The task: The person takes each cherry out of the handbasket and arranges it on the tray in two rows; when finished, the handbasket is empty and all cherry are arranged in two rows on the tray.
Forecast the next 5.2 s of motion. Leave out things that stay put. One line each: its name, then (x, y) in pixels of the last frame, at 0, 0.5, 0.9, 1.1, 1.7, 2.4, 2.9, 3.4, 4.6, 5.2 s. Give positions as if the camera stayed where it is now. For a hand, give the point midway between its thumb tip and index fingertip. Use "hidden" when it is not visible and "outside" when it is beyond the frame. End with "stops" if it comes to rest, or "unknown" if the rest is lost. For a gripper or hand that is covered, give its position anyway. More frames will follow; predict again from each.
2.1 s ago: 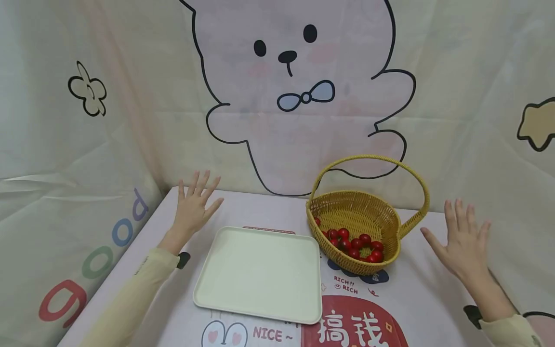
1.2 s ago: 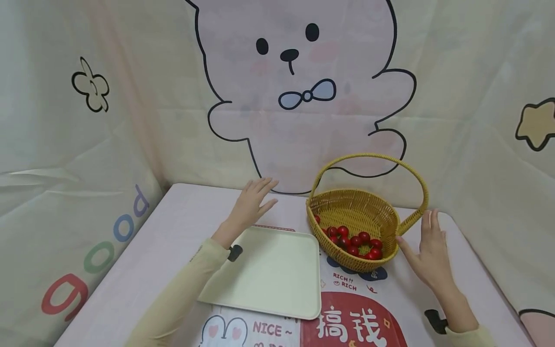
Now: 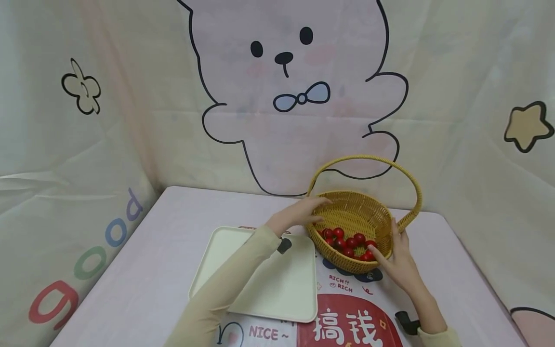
red cherry: hidden hidden hidden hidden (319, 227) (323, 230) (326, 229) (331, 225) (308, 232) (299, 241)

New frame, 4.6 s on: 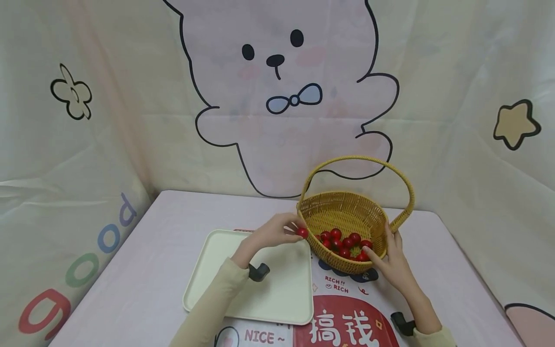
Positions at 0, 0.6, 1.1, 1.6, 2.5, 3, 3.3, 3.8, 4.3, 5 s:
red cherry: (303, 233) (294, 243) stops
left hand: (308, 236) (299, 245) (296, 248) (294, 247) (300, 240) (311, 229) (320, 225) (327, 228) (326, 231) (322, 234)

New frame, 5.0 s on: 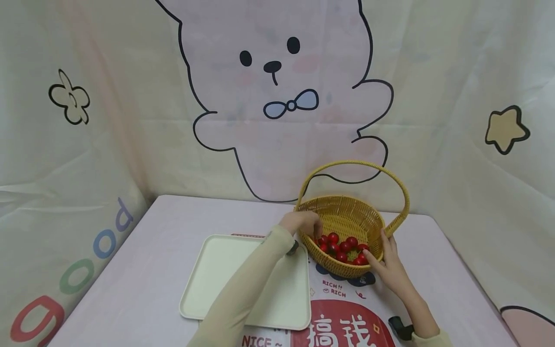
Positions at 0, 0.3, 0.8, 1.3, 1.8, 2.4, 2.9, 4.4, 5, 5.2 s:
red cherry: hidden hidden (317, 240) (319, 240) (321, 237) (323, 230) (312, 231) (283, 249) (283, 255) (283, 255)
left hand: (319, 238) (319, 239) (318, 239) (324, 241) (326, 239) (329, 232) (320, 236) (291, 253) (296, 259) (298, 260)

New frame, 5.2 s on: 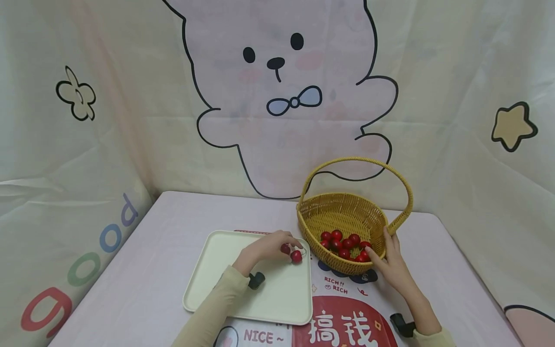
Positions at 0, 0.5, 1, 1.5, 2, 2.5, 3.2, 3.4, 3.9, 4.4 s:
left hand: (300, 256) (299, 255) (299, 254) (304, 245) (319, 234) (330, 233) (335, 235) stops

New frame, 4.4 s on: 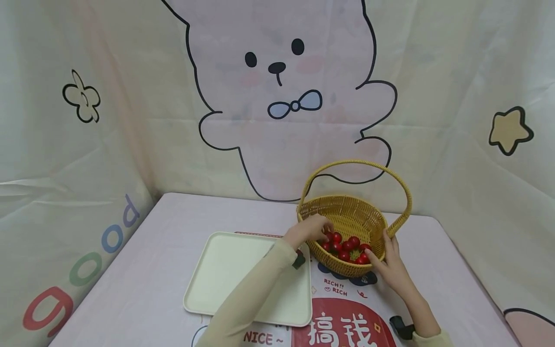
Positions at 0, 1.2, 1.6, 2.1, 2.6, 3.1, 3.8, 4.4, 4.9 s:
dark red cherry: (329, 236) (327, 228) (321, 227) (305, 227) (289, 229) (276, 238) (271, 248) stops
left hand: (336, 239) (334, 230) (327, 231) (313, 231) (297, 231) (284, 241) (277, 251) stops

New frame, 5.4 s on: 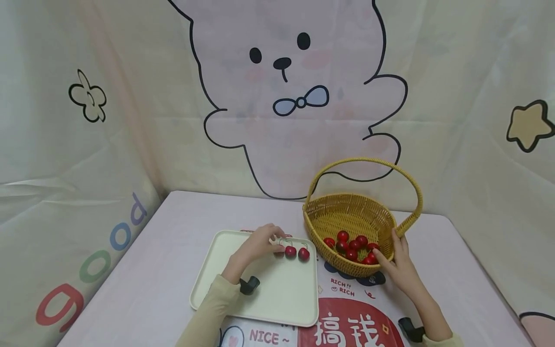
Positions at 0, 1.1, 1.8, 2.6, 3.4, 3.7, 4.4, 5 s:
bright red cherry: (330, 243) (330, 243) (330, 243) (329, 242) (333, 236) (333, 233) (332, 233) (318, 230)
left hand: (288, 245) (330, 235) (337, 234) (335, 240) (340, 239) (341, 235) (342, 235) (328, 233)

